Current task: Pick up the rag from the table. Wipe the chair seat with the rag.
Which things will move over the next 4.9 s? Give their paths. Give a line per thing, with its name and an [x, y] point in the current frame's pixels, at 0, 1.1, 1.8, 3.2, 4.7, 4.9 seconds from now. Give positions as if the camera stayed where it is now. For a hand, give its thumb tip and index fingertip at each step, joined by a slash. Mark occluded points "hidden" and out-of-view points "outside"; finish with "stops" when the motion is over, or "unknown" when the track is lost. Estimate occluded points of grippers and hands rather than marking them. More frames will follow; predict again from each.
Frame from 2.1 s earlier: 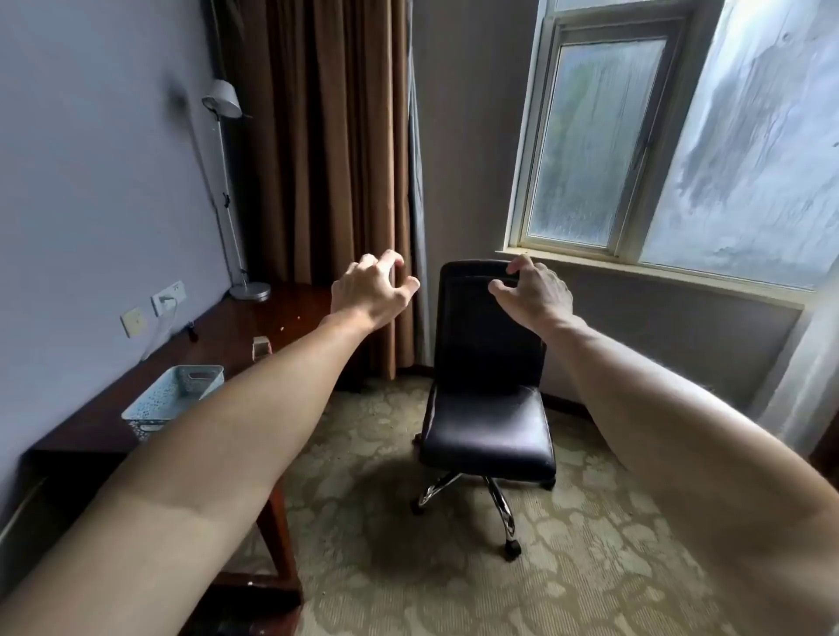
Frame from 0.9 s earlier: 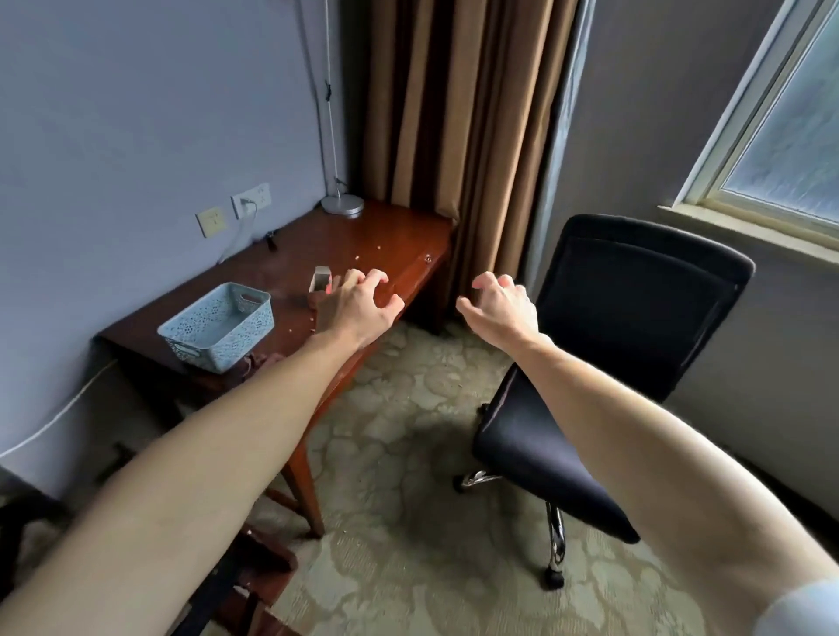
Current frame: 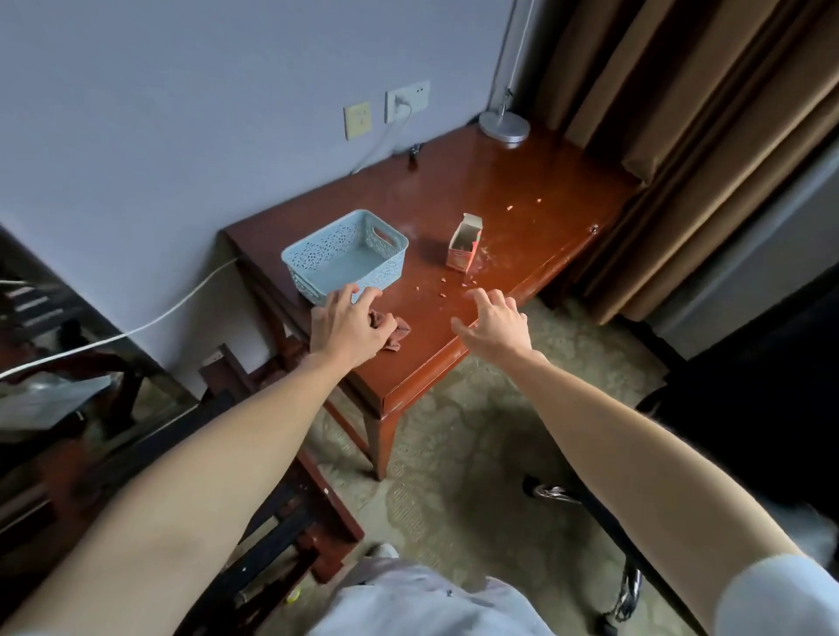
pink rag: [392, 330] [392, 330] [370, 327] [743, 467] outside outside
left hand: [387, 316]/[377, 296] [347, 349]/[330, 332] [342, 338]/[324, 322] [710, 441]/[704, 406] outside outside
right hand: [452, 317]/[468, 292] [357, 339]/[366, 316] [367, 326]/[376, 325] [752, 458]/[744, 458] outside outside

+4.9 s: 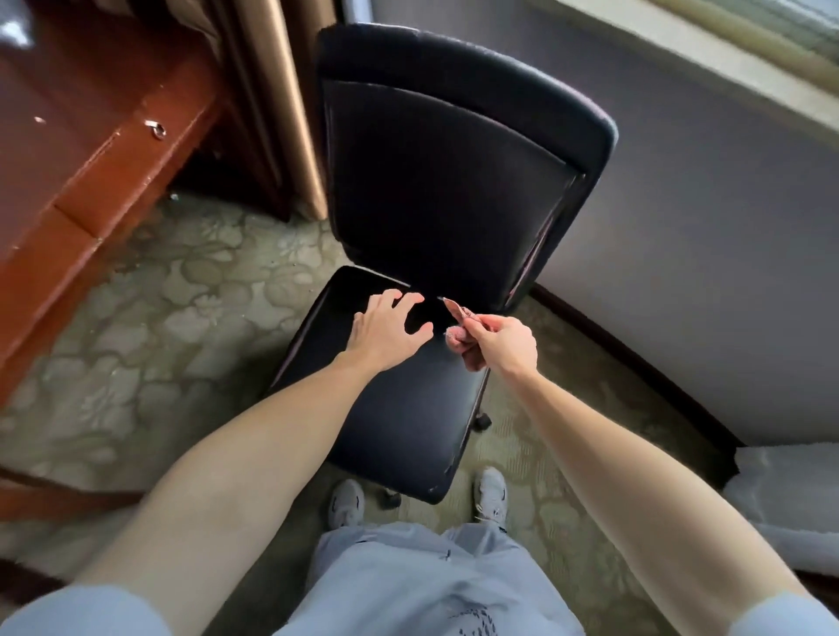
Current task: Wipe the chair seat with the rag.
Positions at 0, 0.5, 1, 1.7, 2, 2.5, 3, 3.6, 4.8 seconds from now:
pink rag: [463, 336] [502, 356] [500, 399] [456, 364] [442, 367] [438, 371] [443, 384] [448, 386] [466, 356]
left hand: [429, 320]/[418, 293] [487, 360]/[447, 340] [469, 416]/[426, 396] [459, 383]/[430, 377] [440, 379]/[415, 368] [432, 375]/[422, 371] [424, 394]/[425, 398] [438, 378]/[433, 383] [439, 383]/[425, 364]
right hand: [472, 316]/[462, 335] [502, 334]/[496, 355] [491, 378]/[485, 396] [458, 360]/[451, 352] [447, 366]/[435, 355] [442, 371]/[427, 347] [454, 371]/[437, 365] [449, 364]/[447, 369] [450, 362]/[446, 343]

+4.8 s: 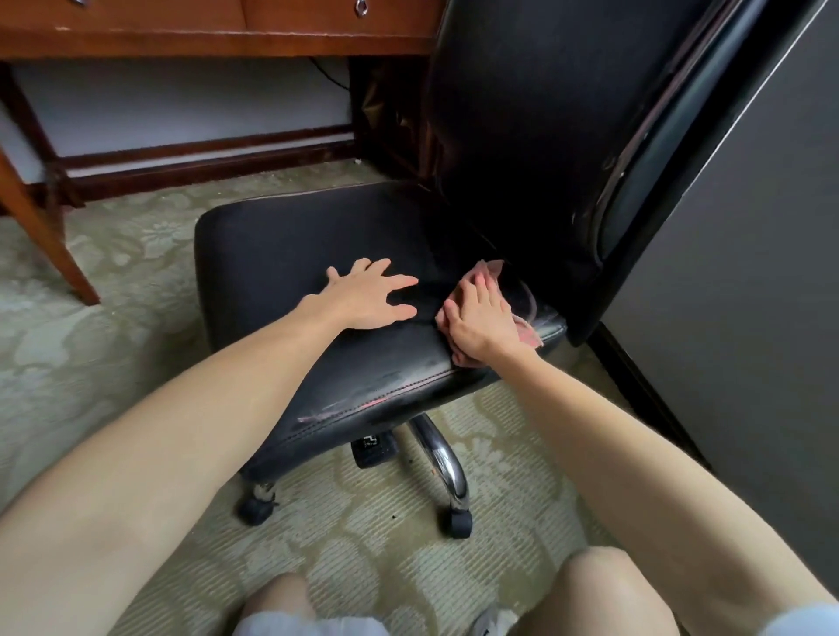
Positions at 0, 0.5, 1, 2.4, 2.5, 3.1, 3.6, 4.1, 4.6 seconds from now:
pink rag: [482, 315] [443, 341] [420, 366] [310, 415] [299, 413] [320, 415] [349, 399] [370, 397] [336, 405]
black swivel office chair: [439, 269] [439, 269] [424, 276] [410, 275] stops
left hand: [411, 306]/[414, 277] [371, 324]/[369, 292] [379, 338]/[373, 300] [316, 337]/[334, 325] [311, 330]/[333, 324] [338, 338]/[336, 328] [349, 328]/[337, 327] [343, 328]/[332, 329] [339, 326]/[325, 338]
right hand: [450, 297]/[467, 283] [418, 341]/[421, 309] [392, 379]/[404, 343] [272, 465]/[269, 422] [261, 471]/[254, 433] [284, 443]/[290, 395] [319, 424]/[332, 377] [333, 422]/[362, 376] [301, 421]/[322, 374]

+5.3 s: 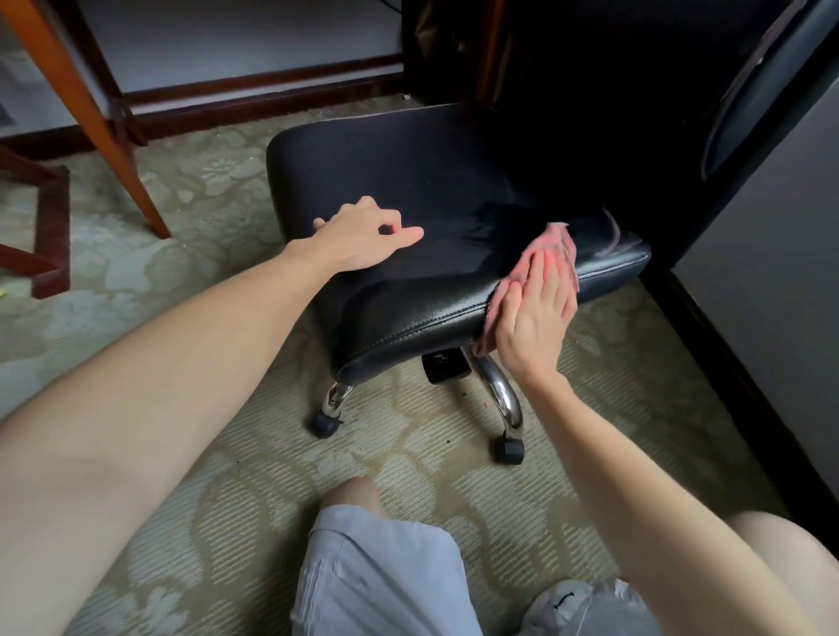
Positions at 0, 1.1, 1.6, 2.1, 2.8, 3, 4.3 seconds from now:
pink rag: [535, 279] [523, 273] [586, 253] [587, 252] [593, 247] [623, 237] [605, 238]
black swivel office chair: [485, 203] [506, 202] [510, 194] [531, 188] [537, 185] [535, 186] [526, 180]
left hand: [420, 230]/[397, 250] [481, 234]/[460, 215] [532, 234]/[523, 213] [548, 241]/[528, 211] [552, 241]/[530, 210] [553, 240]/[530, 212] [568, 232]/[535, 203]
right hand: [517, 281]/[541, 251] [506, 281]/[514, 250] [566, 262]/[579, 235] [568, 268]/[578, 236] [572, 267]/[578, 236] [620, 240]/[615, 218] [601, 251]/[594, 222]

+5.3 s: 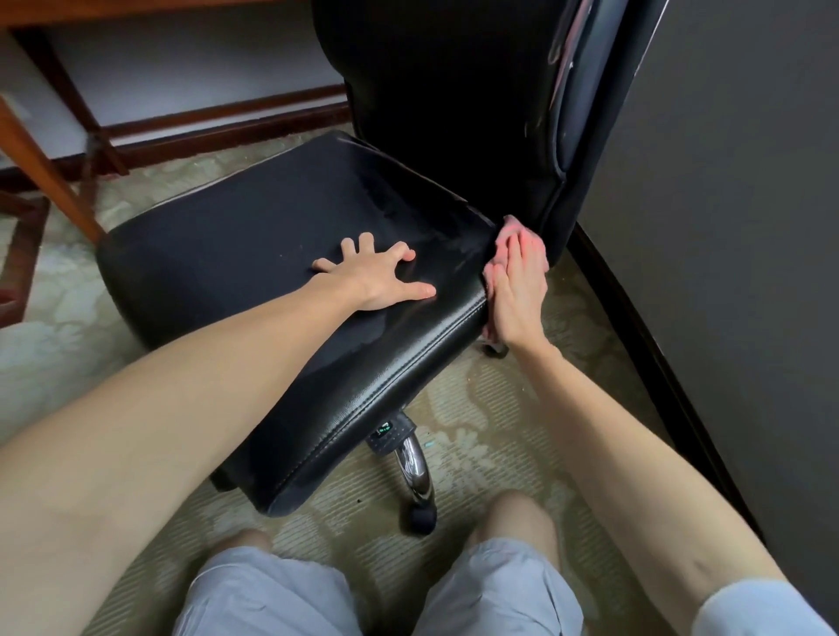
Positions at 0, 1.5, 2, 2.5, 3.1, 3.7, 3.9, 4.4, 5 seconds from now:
pink rag: [514, 269] [464, 312] [441, 330] [486, 275] [482, 312] [489, 309] [482, 309] [487, 286] [472, 228]
black swivel office chair: [361, 236] [357, 247] [358, 246] [371, 239] [385, 255] [362, 253] [355, 254] [346, 231] [365, 213]
left hand: [435, 290]/[410, 254] [426, 303]/[415, 260] [415, 281]/[410, 248] [401, 298]/[403, 262] [385, 304]/[393, 266] [389, 304]/[392, 266] [397, 301]/[395, 264] [398, 273]/[406, 241] [382, 225]/[399, 194]
right hand: [504, 255]/[504, 236] [448, 324]/[472, 287] [416, 346]/[449, 306] [462, 290]/[475, 261] [465, 319]/[473, 290] [474, 298]/[489, 291] [451, 295]/[475, 268] [454, 277]/[477, 247] [431, 224]/[442, 202]

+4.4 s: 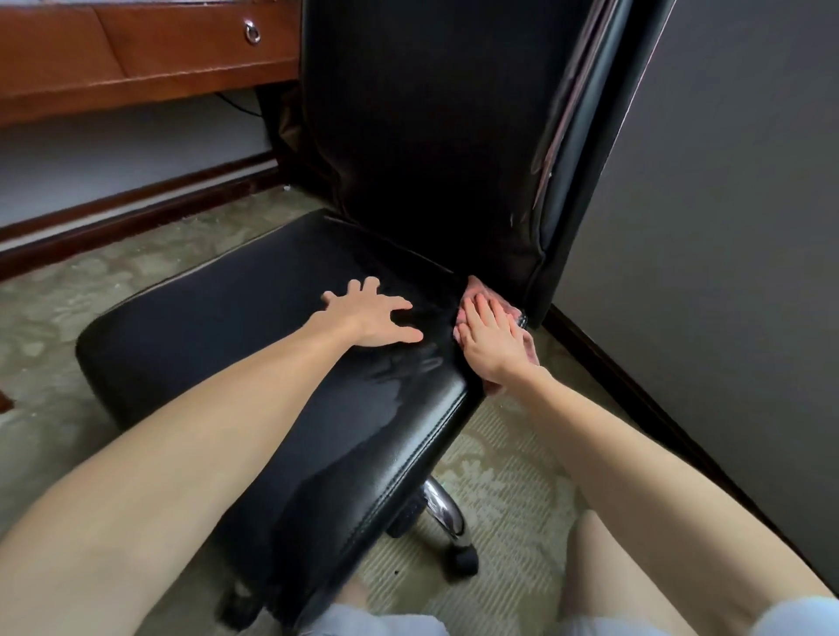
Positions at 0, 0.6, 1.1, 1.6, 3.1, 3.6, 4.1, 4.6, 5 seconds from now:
pink rag: [493, 324] [457, 278] [439, 260] [436, 240] [365, 240] [367, 240] [392, 235] [425, 238] [380, 241]
black swivel office chair: [361, 306] [363, 285] [346, 277] [324, 253] [308, 254] stops
left hand: [421, 332]/[409, 302] [389, 293]/[382, 261] [372, 283]/[363, 255] [349, 277]/[353, 247] [318, 271]/[317, 244] stops
right hand: [464, 323]/[471, 293] [421, 282]/[421, 260] [407, 258]/[414, 235] [411, 234]/[428, 219] [335, 236]/[340, 224] [339, 241]/[343, 228] [355, 223]/[369, 227] [399, 236]/[414, 224] [350, 239]/[362, 238]

